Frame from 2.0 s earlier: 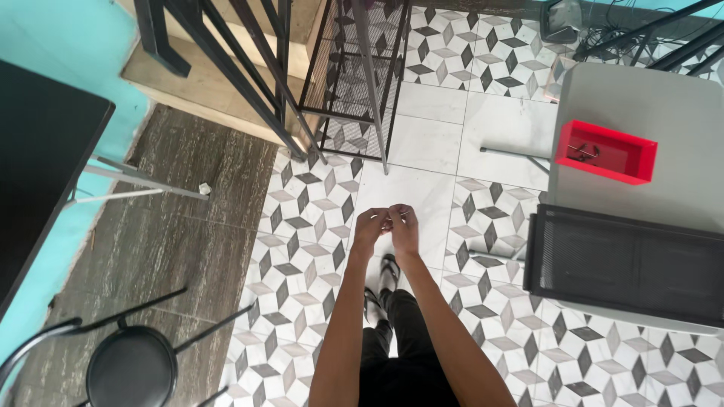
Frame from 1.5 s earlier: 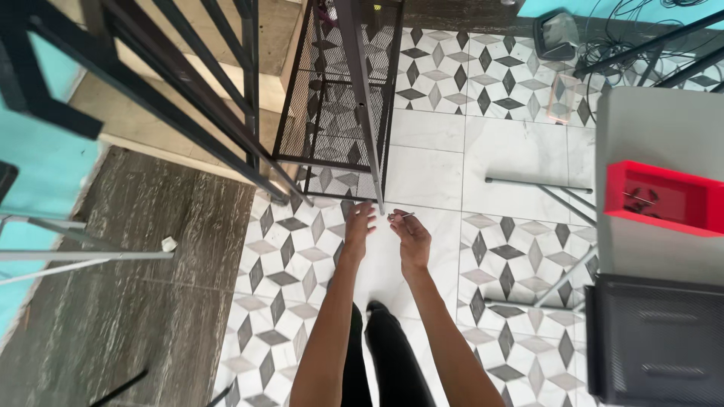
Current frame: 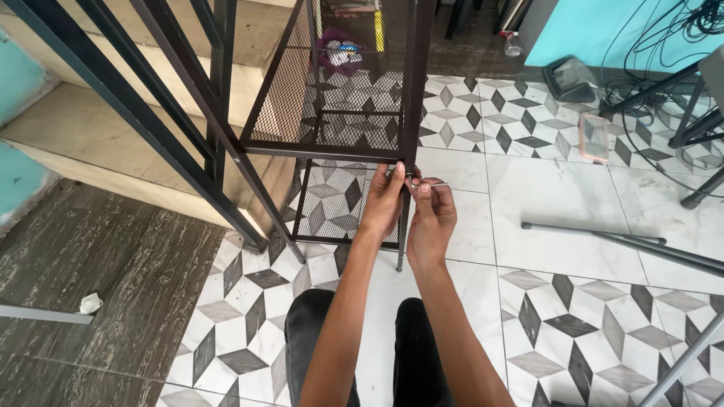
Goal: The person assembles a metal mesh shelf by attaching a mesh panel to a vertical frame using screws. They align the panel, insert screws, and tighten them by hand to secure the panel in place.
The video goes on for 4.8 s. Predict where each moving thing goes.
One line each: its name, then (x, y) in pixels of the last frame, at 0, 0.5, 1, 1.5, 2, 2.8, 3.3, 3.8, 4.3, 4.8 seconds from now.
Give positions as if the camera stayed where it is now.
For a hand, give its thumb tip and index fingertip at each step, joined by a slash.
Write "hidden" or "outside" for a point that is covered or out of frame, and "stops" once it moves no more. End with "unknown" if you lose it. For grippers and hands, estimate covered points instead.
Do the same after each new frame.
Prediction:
silver L-shaped hex key: (436, 184) (443, 181) (445, 182) (430, 180) (416, 179) (418, 180) (419, 178) (439, 167) (429, 183) (419, 199)
small metal screw: (414, 182) (420, 177) (419, 175) (419, 172) (418, 169) (417, 169) (420, 167) (426, 171) (431, 175) (425, 172)
left hand: (401, 165)/(409, 161) (414, 171)/(417, 162) (415, 171)/(418, 163) (385, 164)/(418, 162) (384, 164)/(419, 171) (408, 164)/(418, 154) (413, 164)/(422, 158) (413, 174)/(418, 162) (390, 165)/(425, 163) (413, 166)/(424, 165)
right hand: (424, 186)/(423, 184) (432, 180)/(430, 178) (447, 181)/(432, 182) (414, 190)/(407, 179) (407, 186)/(427, 179) (416, 188)/(423, 186) (418, 190)/(422, 192) (433, 170)/(433, 173) (411, 184)/(410, 174) (435, 180)/(416, 192)

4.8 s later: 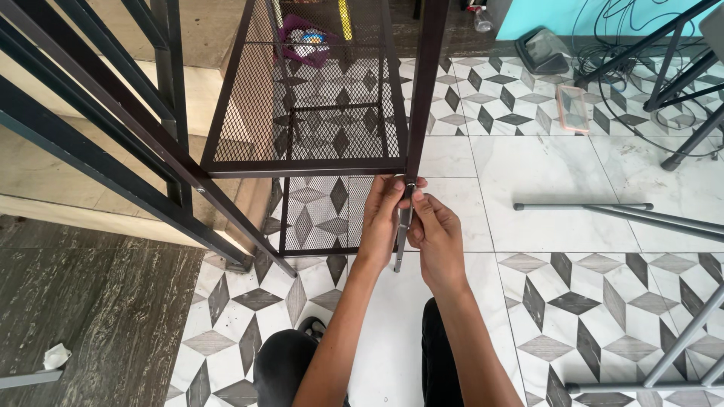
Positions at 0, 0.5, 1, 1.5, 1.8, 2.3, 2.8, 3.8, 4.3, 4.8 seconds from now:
left hand: (397, 180)/(409, 177) (393, 189)/(395, 195) (420, 228)/(411, 227) (416, 225)/(408, 229) (412, 217)/(408, 217) (405, 208)/(412, 215) (401, 209)/(407, 216) (411, 203)/(417, 215) (403, 199)/(423, 207) (405, 203)/(414, 216)
right hand: (422, 194)/(403, 208) (418, 195)/(403, 211) (418, 191)/(412, 205) (421, 211)/(401, 226) (424, 223)/(404, 239) (425, 215)/(420, 224) (417, 225)/(399, 233) (412, 229)/(399, 240) (422, 219)/(398, 226) (413, 218)/(410, 234)

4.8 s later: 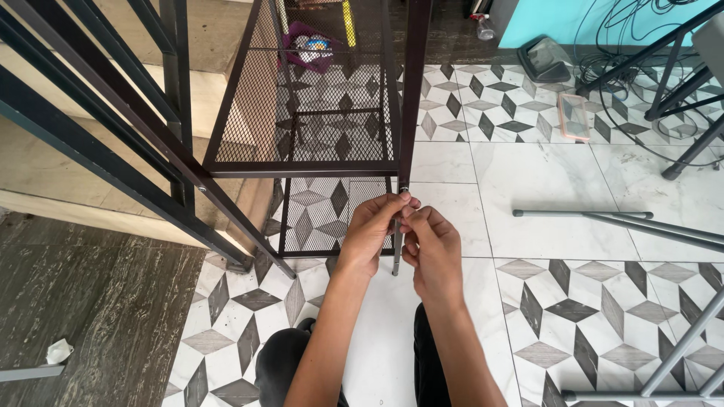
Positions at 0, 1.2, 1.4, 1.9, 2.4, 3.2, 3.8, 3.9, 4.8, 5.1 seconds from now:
silver L-shaped hex key: (405, 207) (403, 210) (407, 210) (406, 207) (420, 183) (413, 183) (410, 180) (409, 182) (398, 190) (397, 188)
small metal screw: (404, 189) (402, 186) (403, 185) hidden hidden hidden hidden hidden (398, 177) (395, 175)
left hand: (404, 195)/(413, 208) (401, 189)/(415, 200) (399, 187)/(418, 194) (402, 181)/(407, 199) (369, 175)/(379, 175) (378, 169)/(393, 171) stops
right hand: (412, 209)/(410, 225) (425, 209)/(397, 218) (416, 209)/(400, 213) (414, 209)/(401, 214) (388, 184)/(403, 187) (388, 181)/(404, 190) (393, 181)/(406, 186) (392, 184)/(407, 191) (402, 203)/(390, 211) (406, 199)/(393, 206)

